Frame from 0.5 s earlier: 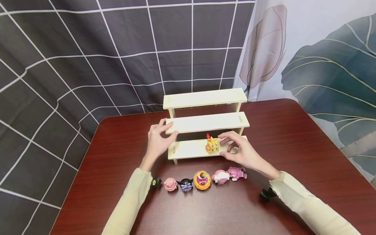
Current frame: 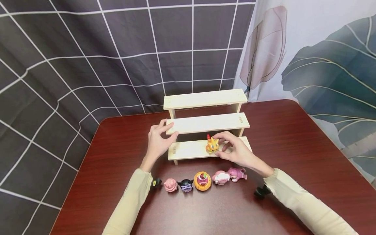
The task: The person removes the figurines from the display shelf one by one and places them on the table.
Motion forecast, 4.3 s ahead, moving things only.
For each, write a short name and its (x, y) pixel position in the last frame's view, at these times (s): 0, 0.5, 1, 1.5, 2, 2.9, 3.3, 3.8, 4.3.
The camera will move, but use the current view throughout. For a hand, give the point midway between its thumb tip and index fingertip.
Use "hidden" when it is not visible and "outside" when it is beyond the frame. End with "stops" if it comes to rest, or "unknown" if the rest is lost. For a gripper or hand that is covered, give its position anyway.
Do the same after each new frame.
orange figurine with red-tipped tail: (213, 146) (213, 146) (214, 147) (222, 150) (233, 153) (253, 163) (259, 167) (261, 169) (260, 170)
right hand: (217, 147) (215, 147) (217, 148) (225, 152) (237, 156) (258, 166) (264, 169) (267, 171) (265, 172)

